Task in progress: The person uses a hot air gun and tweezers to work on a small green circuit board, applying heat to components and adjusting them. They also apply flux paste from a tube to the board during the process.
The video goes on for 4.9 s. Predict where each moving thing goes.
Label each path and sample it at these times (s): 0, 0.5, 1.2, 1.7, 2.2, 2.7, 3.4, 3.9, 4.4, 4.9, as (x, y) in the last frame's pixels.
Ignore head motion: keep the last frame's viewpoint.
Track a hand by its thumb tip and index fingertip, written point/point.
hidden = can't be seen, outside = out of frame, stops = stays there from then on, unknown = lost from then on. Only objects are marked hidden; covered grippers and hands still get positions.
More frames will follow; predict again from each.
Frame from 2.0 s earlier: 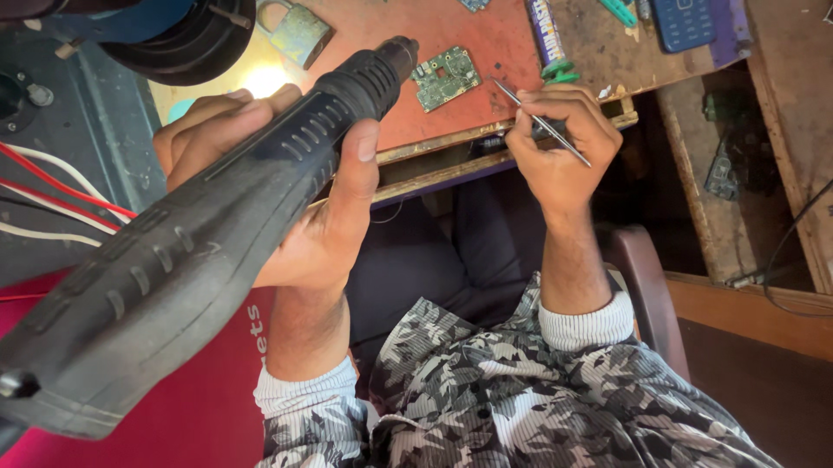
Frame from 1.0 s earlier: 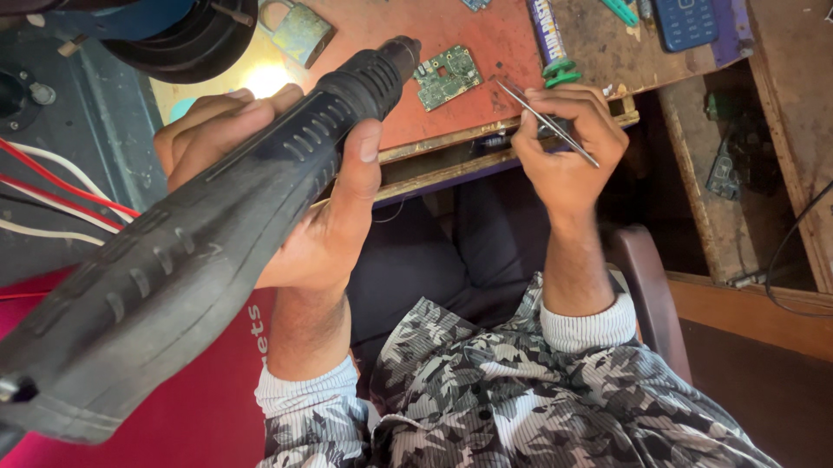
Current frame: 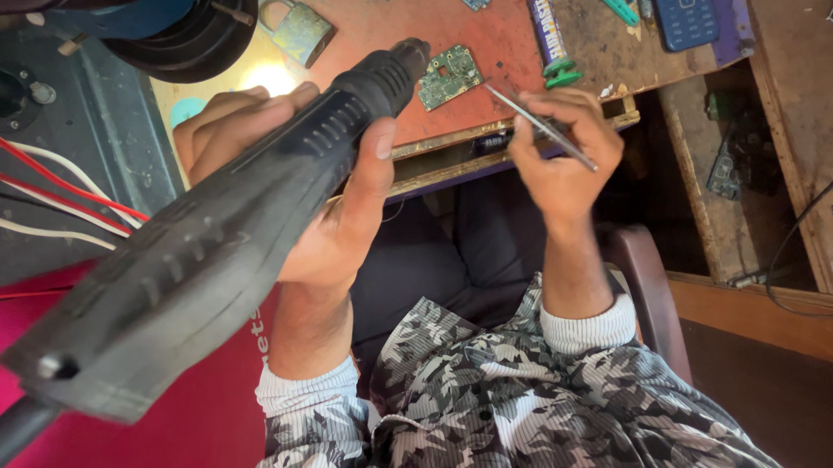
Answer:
black hot air gun: (237, 226) (259, 217) (256, 215) (258, 217) (252, 220) (250, 222) (253, 220) (260, 220) (340, 177) (346, 173)
metal tweezers: (541, 127) (516, 135) (511, 137) (508, 138) (502, 139) (504, 138) (502, 140) (515, 141) stops
left hand: (390, 122)/(290, 98) (408, 125)/(309, 96) (404, 125)/(307, 97) (407, 125)/(310, 98) (404, 127)/(301, 98) (403, 130)/(300, 101) (406, 128)/(303, 101) (408, 128)/(314, 100) (452, 128)/(388, 87) (459, 126)/(401, 88)
right hand: (519, 116)/(534, 105) (495, 122)/(512, 111) (492, 126)/(508, 114) (490, 129)/(505, 117) (489, 136)/(494, 124) (491, 135)/(496, 125) (490, 144)/(490, 130) (497, 136)/(509, 122) stops

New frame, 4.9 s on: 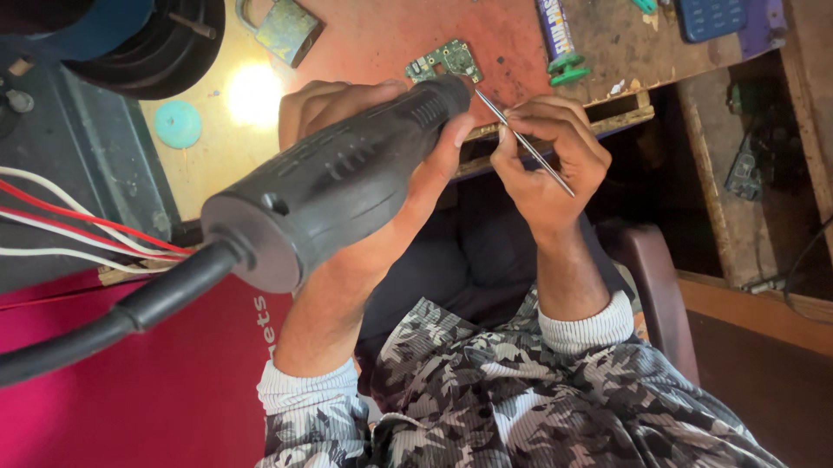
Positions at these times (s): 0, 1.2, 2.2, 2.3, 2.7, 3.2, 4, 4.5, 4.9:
black hot air gun: (338, 179) (329, 187) (327, 190) (327, 190) (331, 189) (327, 192) (334, 191) (351, 177) (347, 178)

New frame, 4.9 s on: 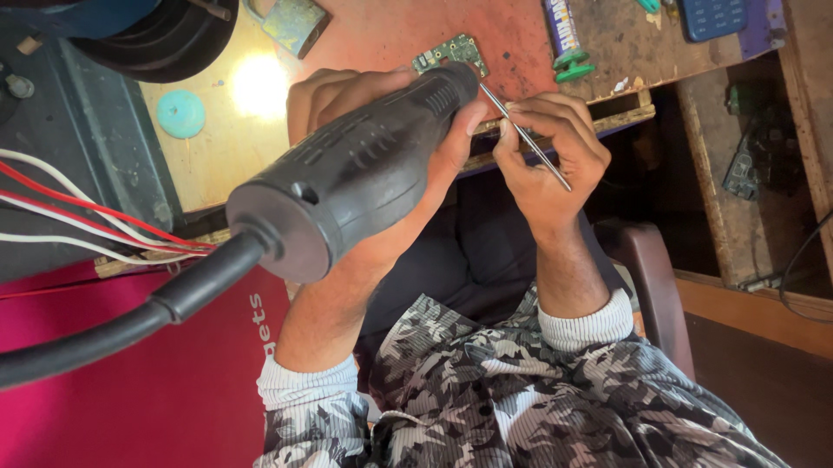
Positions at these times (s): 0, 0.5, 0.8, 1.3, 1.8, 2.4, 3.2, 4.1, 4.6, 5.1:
black hot air gun: (354, 170) (348, 173) (346, 174) (345, 175) (346, 174) (344, 180) (332, 181) (346, 165) (356, 167) (355, 170)
metal tweezers: (525, 137) (526, 135) (526, 136) (523, 135) (523, 138) (523, 139) (568, 125) (543, 126) stops
left hand: (476, 119)/(409, 83) (470, 117)/(404, 81) (471, 113)/(404, 76) (471, 115)/(401, 78) (471, 112)/(405, 79) (470, 128)/(404, 87) (451, 115)/(376, 78) (460, 105)/(388, 64) (467, 110)/(398, 65) (467, 113)/(397, 70)
right hand: (504, 124)/(514, 114) (504, 122)/(517, 114) (503, 123)/(516, 115) (503, 123)/(516, 114) (502, 125)/(514, 116) (502, 125)/(514, 117) (539, 104)/(560, 98) (520, 113)/(535, 107) stops

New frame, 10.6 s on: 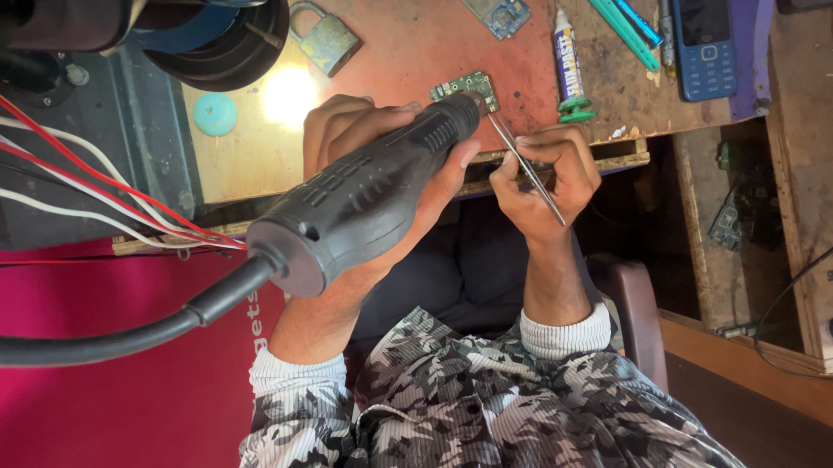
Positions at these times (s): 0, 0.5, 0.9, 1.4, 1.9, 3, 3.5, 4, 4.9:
black hot air gun: (364, 192) (391, 164) (406, 152) (405, 150) (406, 149) (405, 148) (407, 149) (403, 151) (407, 145)
left hand: (468, 153)/(409, 113) (482, 137)/(427, 101) (484, 124)/(435, 98) (485, 124)/(436, 98) (485, 124)/(436, 94) (486, 124)/(436, 93) (486, 122)/(439, 94) stops

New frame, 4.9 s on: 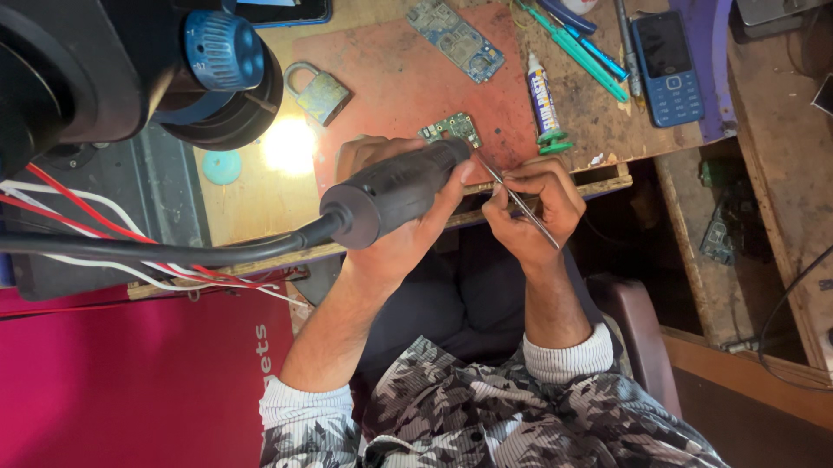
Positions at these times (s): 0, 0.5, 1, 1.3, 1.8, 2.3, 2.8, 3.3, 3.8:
black hot air gun: (393, 191) (393, 192) (390, 192) (388, 192) (388, 195) (386, 196) (390, 192) (391, 193) (367, 225)
metal tweezers: (519, 202) (518, 201) (519, 201) (517, 199) (517, 199) (517, 201) (516, 198) (516, 197) (529, 185)
left hand: (465, 164)/(422, 146) (465, 166)/(423, 146) (463, 164)/(420, 144) (461, 164)/(419, 146) (461, 164)/(417, 144) (458, 165)/(414, 146) (462, 164)/(411, 140) (463, 168)/(413, 145) (450, 185)/(391, 151)
right hand: (500, 186)/(514, 182) (499, 186)/(513, 183) (499, 186)/(513, 183) (501, 184)/(514, 181) (499, 184)/(513, 180) (497, 183)/(512, 180) (496, 181)/(512, 179) (497, 184)/(512, 180) (512, 171)/(531, 169)

